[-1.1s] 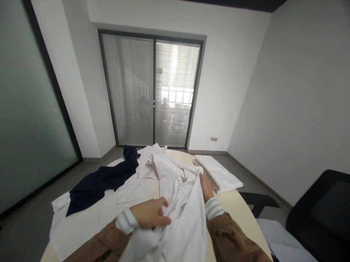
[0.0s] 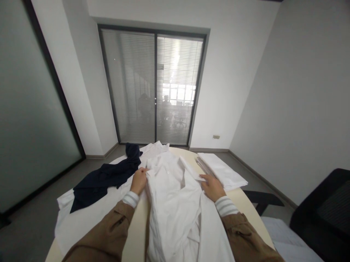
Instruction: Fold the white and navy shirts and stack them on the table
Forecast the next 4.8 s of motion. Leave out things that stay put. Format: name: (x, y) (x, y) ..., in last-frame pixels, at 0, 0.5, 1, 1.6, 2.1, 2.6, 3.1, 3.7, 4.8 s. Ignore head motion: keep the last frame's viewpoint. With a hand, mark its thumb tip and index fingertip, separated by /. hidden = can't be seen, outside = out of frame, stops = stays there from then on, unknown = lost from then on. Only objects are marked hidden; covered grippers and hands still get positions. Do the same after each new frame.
white button-up shirt: (175, 207) (169, 207) (166, 207) (166, 206) (165, 196) (163, 194) (156, 192) (162, 197) (174, 210)
left hand: (149, 170)/(149, 174) (145, 173)/(143, 171) (133, 171)/(132, 170) (143, 171)/(143, 168) (145, 183)/(157, 179) (148, 183)/(156, 179) (140, 167)/(138, 162) (133, 169)/(131, 165) (154, 204)/(161, 192)
right hand: (203, 181)/(199, 176) (208, 182)/(205, 175) (209, 186)/(203, 180) (198, 186)/(196, 179) (180, 166)/(178, 160) (163, 165)/(163, 163) (170, 155)/(172, 148) (171, 175)/(180, 165) (222, 217)/(228, 221)

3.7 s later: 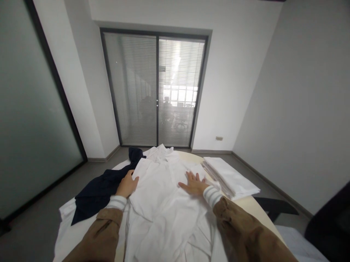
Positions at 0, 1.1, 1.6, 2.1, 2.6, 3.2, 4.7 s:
white button-up shirt: (168, 208) (183, 224) (182, 228) (184, 228) (177, 220) (174, 222) (181, 224)
left hand: (137, 177)/(135, 172) (162, 218)/(169, 203) (162, 220)/(168, 203) (162, 220)/(169, 204) (159, 232)/(164, 216) (134, 209)/(133, 200) (142, 182)/(141, 177)
right hand: (178, 183)/(186, 172) (238, 234)/(246, 239) (247, 253)/outside unknown

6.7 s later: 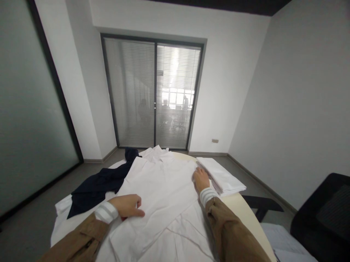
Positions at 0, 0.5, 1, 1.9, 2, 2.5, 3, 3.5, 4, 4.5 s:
white button-up shirt: (167, 207) (166, 207) (164, 209) (167, 209) (167, 210) (173, 212) (175, 211) (174, 212) (173, 214) (175, 216)
left hand: (142, 212)/(138, 209) (130, 177)/(127, 171) (131, 176)/(132, 174) (134, 177)/(134, 172) (137, 176)/(138, 169) (151, 179)/(153, 173) (155, 196)/(150, 194) (158, 198)/(158, 198) (151, 199)/(156, 192) (151, 201)/(156, 193)
right hand: (196, 175)/(194, 175) (187, 181)/(191, 174) (163, 193)/(168, 181) (149, 213)/(147, 196) (149, 213)/(147, 197) (153, 203)/(152, 192) (156, 200)/(152, 184) (160, 191)/(156, 187) (163, 190)/(158, 187) (163, 226)/(150, 219)

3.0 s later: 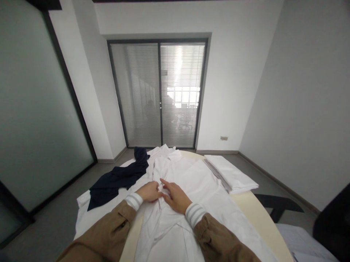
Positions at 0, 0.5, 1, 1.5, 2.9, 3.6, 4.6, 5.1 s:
left hand: (164, 192)/(159, 190) (166, 195)/(166, 195) (161, 195)/(165, 188) (161, 197)/(164, 190) (166, 201)/(167, 188) (175, 210)/(170, 190) (180, 232)/(177, 204) (179, 215)/(177, 196)
right hand: (165, 196)/(161, 181) (168, 188)/(164, 184) (171, 187)/(167, 184) (172, 220)/(160, 214) outside (173, 185)/(174, 188) (194, 184)/(194, 176) (211, 185)/(213, 179)

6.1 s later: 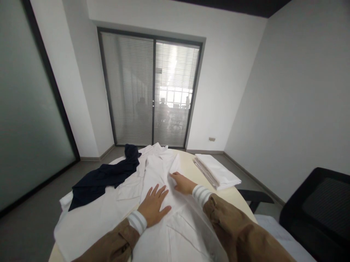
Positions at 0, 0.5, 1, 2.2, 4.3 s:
white button-up shirt: (172, 205) (170, 205) (170, 206) (170, 205) (164, 188)
right hand: (176, 188)/(168, 176) (174, 196)/(172, 184) (171, 197)/(172, 196) (178, 190)/(177, 190) (174, 156)/(174, 152)

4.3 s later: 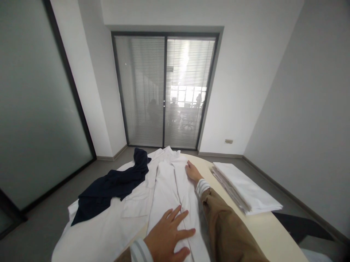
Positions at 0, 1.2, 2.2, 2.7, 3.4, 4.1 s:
white button-up shirt: (176, 207) (187, 224) (189, 237) stops
left hand: (188, 257)/(197, 233) (183, 246)/(189, 226) (177, 234)/(181, 220) outside outside outside
right hand: (188, 165)/(188, 159) (194, 203)/(194, 188) (196, 205)/(194, 204) (195, 209)/(193, 209) (195, 216)/(189, 208) (194, 218)/(187, 207)

